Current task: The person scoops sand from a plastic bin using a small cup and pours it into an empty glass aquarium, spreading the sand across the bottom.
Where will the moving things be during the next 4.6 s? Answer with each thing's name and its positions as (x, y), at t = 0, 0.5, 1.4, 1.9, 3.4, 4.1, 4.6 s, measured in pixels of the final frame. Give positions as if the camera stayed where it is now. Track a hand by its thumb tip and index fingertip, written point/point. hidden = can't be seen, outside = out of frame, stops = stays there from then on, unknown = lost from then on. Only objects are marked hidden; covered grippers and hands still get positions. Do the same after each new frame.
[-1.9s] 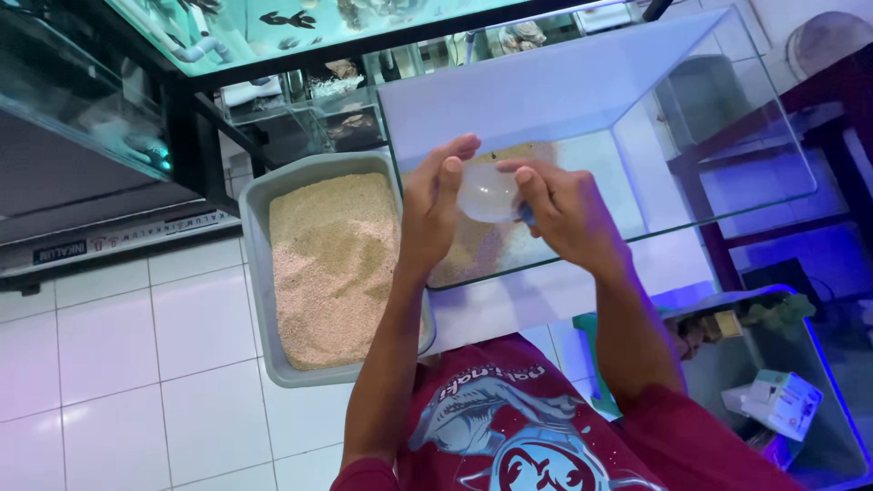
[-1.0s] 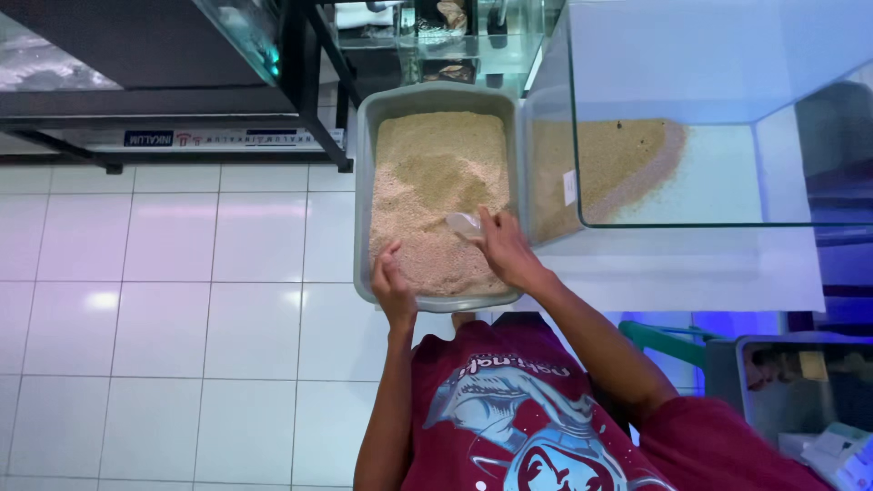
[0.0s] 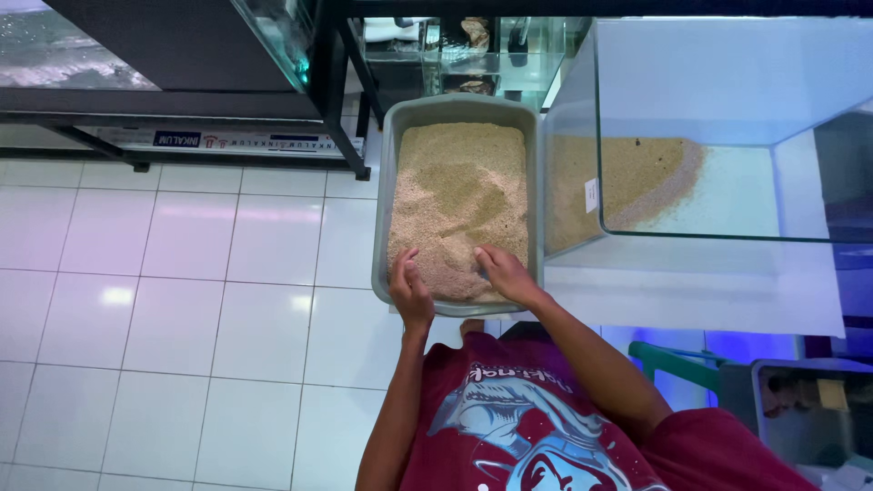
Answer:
small clear plastic scoop cup: (461, 274) (464, 237) (720, 118) (614, 211) (609, 191) (595, 212) (604, 185)
left hand: (407, 261)/(416, 248) (394, 245)/(423, 217) (613, 82)/(635, 63) (641, 93)/(641, 78) (661, 93)/(672, 85) stops
right hand: (477, 251)/(470, 257) (492, 223)/(473, 219) (774, 91)/(727, 93) (630, 195)/(612, 201) (622, 182)/(609, 175) (602, 220)/(591, 205) (612, 195)/(601, 166)

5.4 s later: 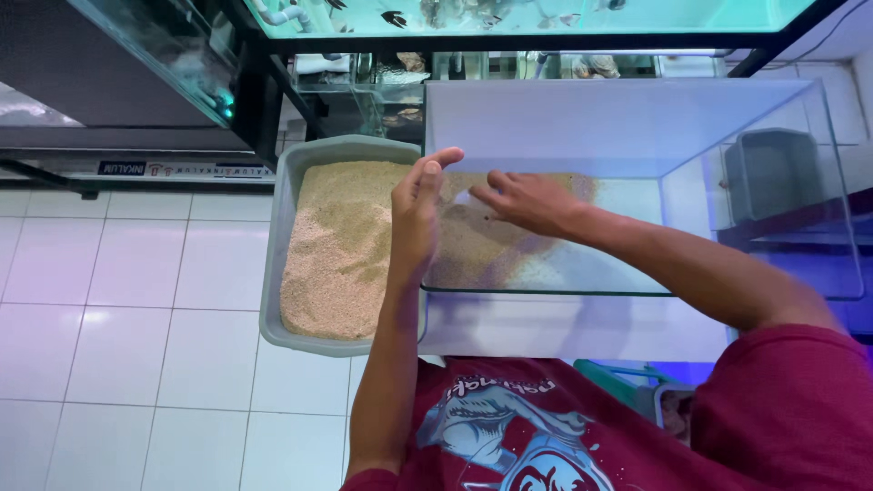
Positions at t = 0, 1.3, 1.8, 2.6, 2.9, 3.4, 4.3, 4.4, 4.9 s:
small clear plastic scoop cup: (473, 205) (314, 290) (306, 214) (323, 294) (318, 296) (291, 261) (506, 184) (506, 194) (485, 205)
left hand: (434, 160)/(458, 146) (273, 293)/(280, 276) (265, 307)/(259, 282) (256, 306)/(258, 278) (245, 306)/(258, 275) (277, 244)/(299, 220) (455, 108)/(484, 102) (463, 123)/(489, 119) (445, 119)/(473, 115)
right hand: (491, 215)/(476, 188) (327, 306)/(322, 274) (312, 230)/(313, 206) (335, 294)/(338, 293) (329, 293)/(328, 296) (310, 248)/(297, 244) (534, 164)/(515, 161) (524, 176)/(509, 171) (501, 193)/(497, 186)

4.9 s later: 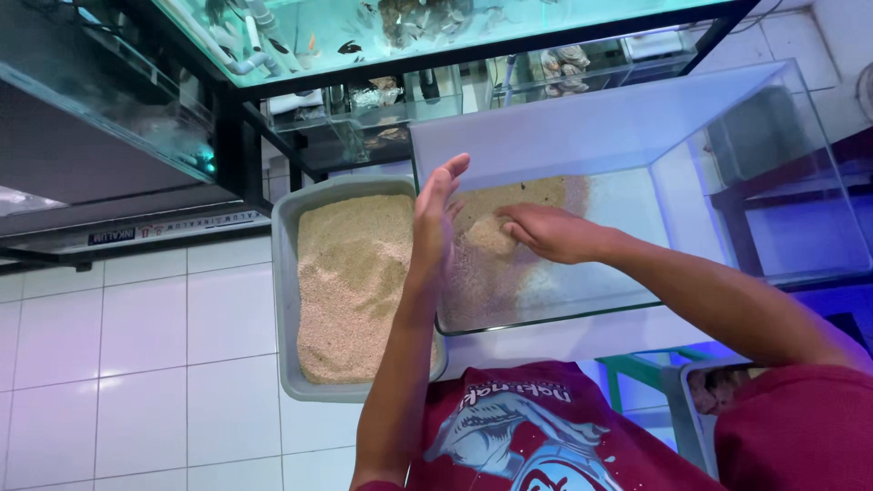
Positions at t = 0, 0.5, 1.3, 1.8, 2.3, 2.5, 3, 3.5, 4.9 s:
small clear plastic scoop cup: (490, 235) (501, 243) (516, 232) (512, 226) (506, 242) (515, 227) (530, 212) (547, 198) (495, 201)
right hand: (505, 222)/(498, 212) (514, 227)/(505, 219) (535, 220)/(530, 209) (532, 219)/(524, 207) (517, 230)/(510, 222) (527, 226)/(523, 211) (544, 210)/(540, 195) (563, 197)/(561, 180) (511, 213)/(509, 181)

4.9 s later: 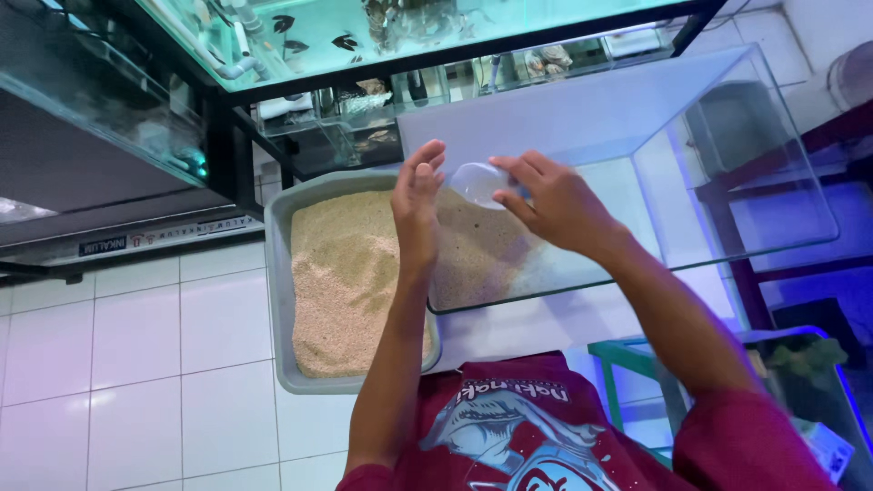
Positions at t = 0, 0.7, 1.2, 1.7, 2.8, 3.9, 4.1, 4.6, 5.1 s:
small clear plastic scoop cup: (480, 184) (326, 320) (313, 260) (318, 340) (299, 324) (487, 219) (469, 247) (453, 199) (454, 188)
left hand: (424, 163)/(435, 142) (258, 336)/(300, 280) (273, 367)/(275, 337) (275, 371)/(278, 337) (258, 323)/(283, 289) (412, 163)/(434, 145) (397, 179)/(417, 155) (388, 182)/(406, 158) (387, 183)/(408, 157)
right hand: (496, 195)/(492, 164) (341, 339)/(335, 299) (325, 275)/(318, 251) (341, 339)/(326, 328) (316, 311)/(304, 307) (496, 199)/(497, 205) (482, 235)/(480, 236) (470, 194)/(459, 184) (464, 176)/(462, 172)

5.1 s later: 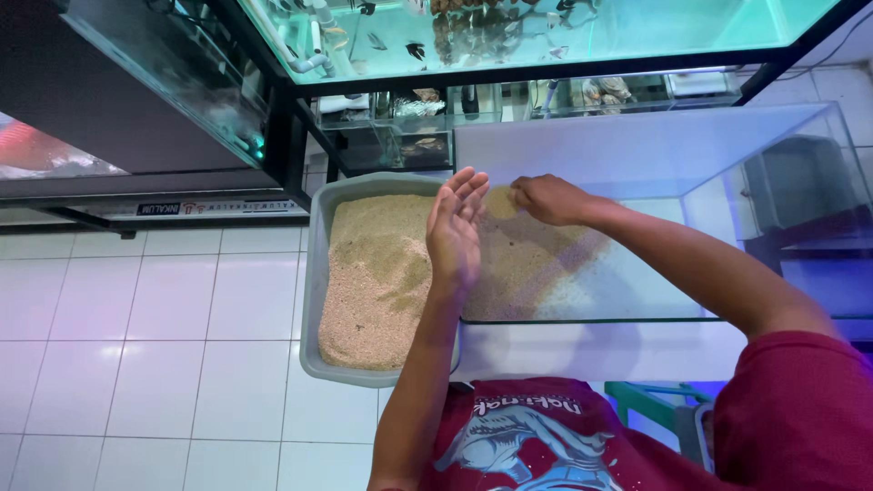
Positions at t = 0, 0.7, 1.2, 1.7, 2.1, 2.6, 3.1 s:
small clear plastic scoop cup: (502, 203) (494, 217) (496, 221) (499, 242) (500, 242) (515, 204) (509, 223)
right hand: (515, 193)/(512, 189) (504, 204)/(501, 200) (508, 207)/(506, 209) (502, 226)/(506, 227) (506, 231)/(507, 230) (524, 202)/(529, 191) (521, 230)/(516, 207)

